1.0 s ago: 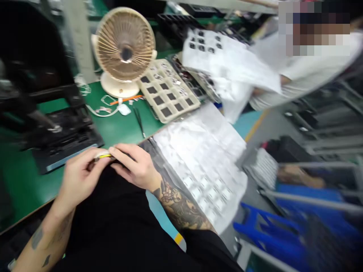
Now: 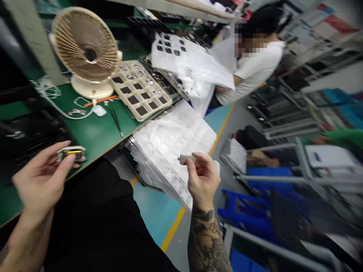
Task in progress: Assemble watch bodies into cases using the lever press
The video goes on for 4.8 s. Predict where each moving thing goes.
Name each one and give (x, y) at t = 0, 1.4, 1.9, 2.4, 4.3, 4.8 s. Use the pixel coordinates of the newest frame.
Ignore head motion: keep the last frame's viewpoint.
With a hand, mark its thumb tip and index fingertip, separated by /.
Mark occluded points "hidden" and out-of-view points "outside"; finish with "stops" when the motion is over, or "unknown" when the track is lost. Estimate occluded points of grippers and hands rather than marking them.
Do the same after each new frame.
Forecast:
red-handled press lever: (17, 100) (17, 100) (17, 100) (17, 100) hidden (79, 92)
cream watch body: hidden (42, 166) (31, 164) (43, 189) hidden hidden
cream watch back cover: (186, 159) (40, 163) (29, 163) (42, 188) hidden hidden
right hand: (185, 159)/(189, 153) (49, 159)/(42, 159) unknown

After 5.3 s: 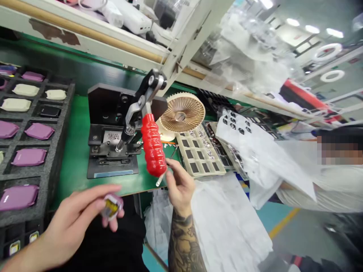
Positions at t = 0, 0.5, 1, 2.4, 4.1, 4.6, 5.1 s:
black tweezers: (167, 168) (152, 173) (144, 184) (181, 118) (173, 170) stops
purple watch body: (112, 206) (115, 173) (111, 172) (127, 180) hidden hidden (140, 185)
small watch button: hidden hidden hidden hidden hidden (247, 152) (182, 185)
left hand: (107, 192)/(124, 183) (120, 176)/(123, 164) (117, 174)/(117, 161) (122, 184)/(122, 169) unknown
right hand: (168, 169)/(163, 161) (158, 173)/(154, 172) (131, 183)/(133, 175) (171, 117)/(168, 114) (234, 151)/(238, 152) (242, 147)/(243, 151) (183, 187)/(183, 186)

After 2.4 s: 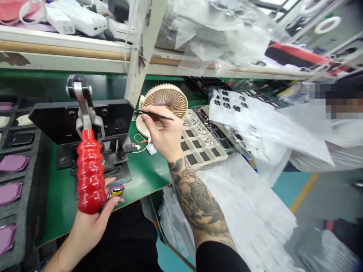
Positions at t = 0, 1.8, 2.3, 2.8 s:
black tweezers: (154, 115) (166, 168) stops
purple watch body: (116, 192) hidden hidden (127, 193)
small watch button: hidden hidden (241, 130) (174, 184)
right hand: (144, 116)/(141, 113) (229, 132)/(234, 132) (235, 126)/(237, 130) (176, 185)/(176, 185)

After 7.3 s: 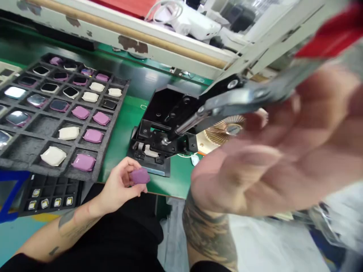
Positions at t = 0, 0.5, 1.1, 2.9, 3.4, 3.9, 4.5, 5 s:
red-handled press lever: (225, 154) (244, 159) stops
black tweezers: (207, 184) (207, 184) (207, 184) (205, 181) (224, 219) (183, 196) (193, 192) (184, 185)
cream watch body: (150, 151) (148, 152) (172, 172) hidden hidden hidden hidden hidden
cream watch back cover: (150, 150) (148, 151) (171, 171) hidden hidden hidden hidden hidden
purple watch body: (140, 177) (145, 182) (151, 149) hidden hidden hidden hidden hidden
purple watch back cover: (140, 175) (145, 181) (151, 148) hidden hidden hidden hidden hidden
purple watch body: (3, 139) (3, 139) (3, 139) hidden (156, 172) (152, 170) stops
left hand: (150, 188)/(142, 172) (143, 188)/(149, 172) (157, 171)/(159, 160) unknown

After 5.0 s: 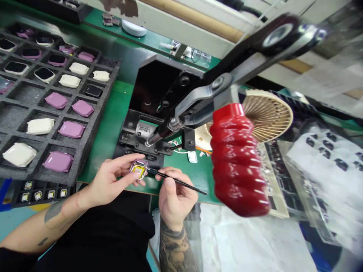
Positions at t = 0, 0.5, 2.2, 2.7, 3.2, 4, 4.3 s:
black tweezers: (177, 181) (300, 244) (207, 182) stops
purple watch body: (138, 170) hidden hidden hidden (160, 191) (146, 188) (146, 182)
small watch button: hidden hidden hidden (316, 191) (313, 191) (154, 171) (179, 177)
right hand: (167, 178)/(167, 174) (265, 233)/(245, 231) (308, 185)/(318, 189) (311, 186)/(322, 190) (309, 195)/(305, 198) (159, 173)/(152, 166) (176, 177)/(176, 176)

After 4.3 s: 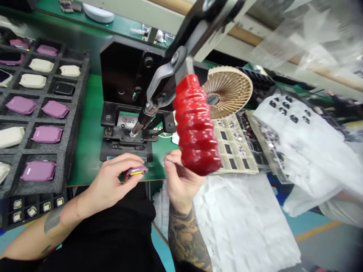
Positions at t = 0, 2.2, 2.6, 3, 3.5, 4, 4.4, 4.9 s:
purple watch body: (136, 172) hidden hidden (151, 172) (124, 158) (122, 156) (120, 159) (126, 160)
cream watch back cover: hidden outside outside (226, 215) (130, 174) (128, 163) (120, 156) (126, 166)
right hand: (164, 160)/(163, 159) outside outside (226, 217)/(229, 211) (138, 170)/(130, 163) (131, 170)/(127, 159) (126, 166)/(121, 155) (127, 170)/(130, 154)

